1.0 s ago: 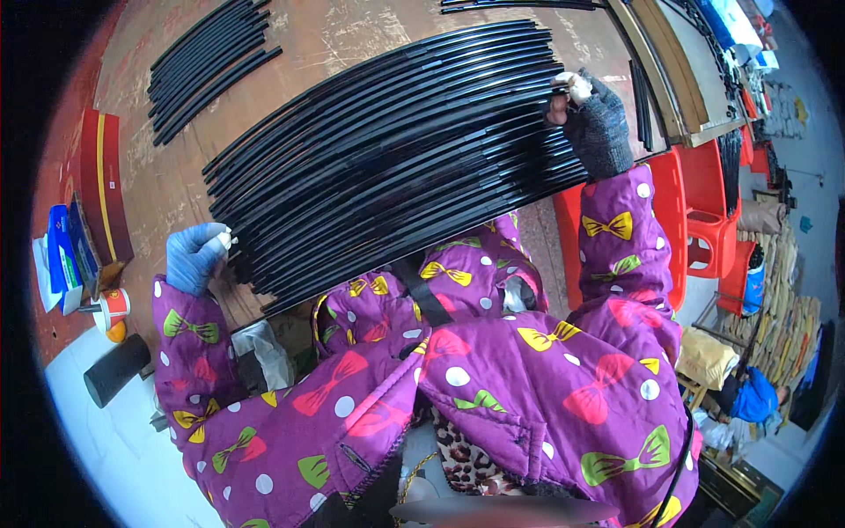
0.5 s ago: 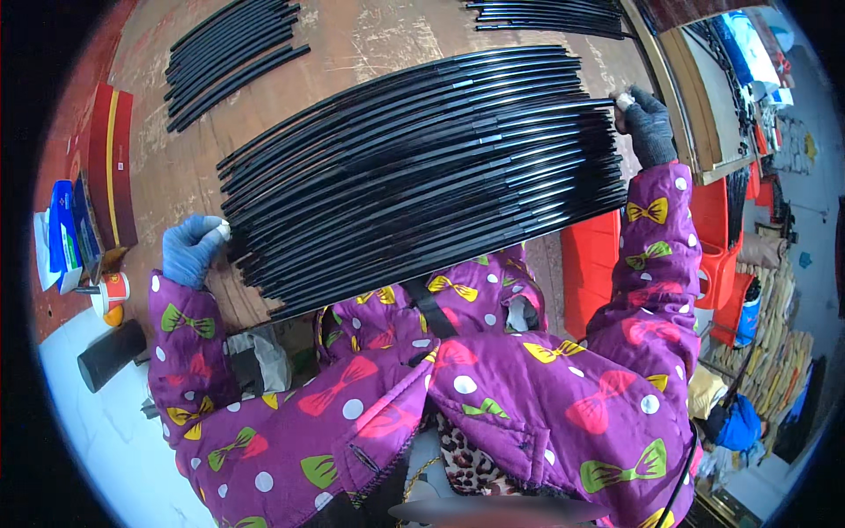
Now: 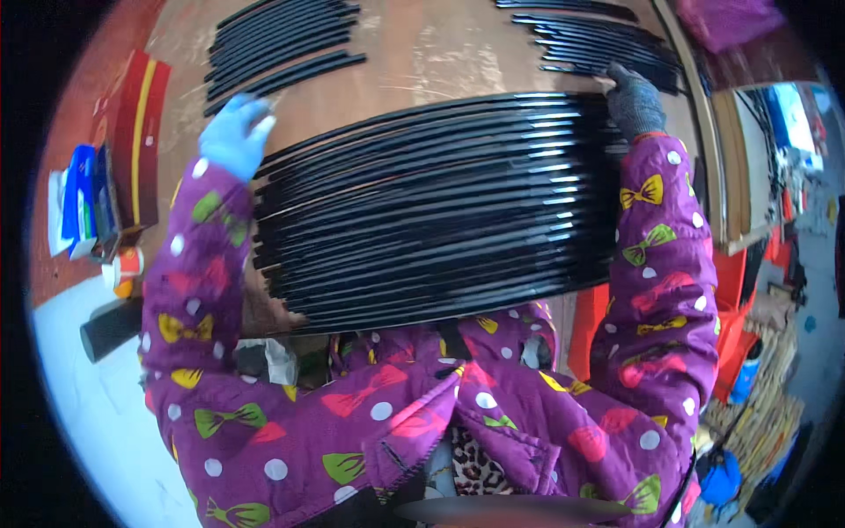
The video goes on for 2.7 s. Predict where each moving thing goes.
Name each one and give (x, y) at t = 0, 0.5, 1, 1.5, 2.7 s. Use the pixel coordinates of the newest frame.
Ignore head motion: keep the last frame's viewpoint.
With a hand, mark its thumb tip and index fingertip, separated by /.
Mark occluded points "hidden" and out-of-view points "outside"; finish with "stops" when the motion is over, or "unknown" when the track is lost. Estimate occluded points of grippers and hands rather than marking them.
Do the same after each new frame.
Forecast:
short black tube: (298, 74) (314, 89) (365, 130) (391, 157) (407, 175)
thin glossy black rod: (581, 74) (572, 66) (497, 113) (511, 153) (544, 163)
left hand: (266, 120)/(264, 104) (279, 118)/(278, 100) (310, 157)/(316, 142) (328, 171)/(331, 151) (347, 197)/(348, 178)
right hand: (611, 83)/(609, 71) (600, 74)/(583, 56) (547, 138)/(534, 116) (551, 167)/(535, 148) (615, 145)/(603, 144)

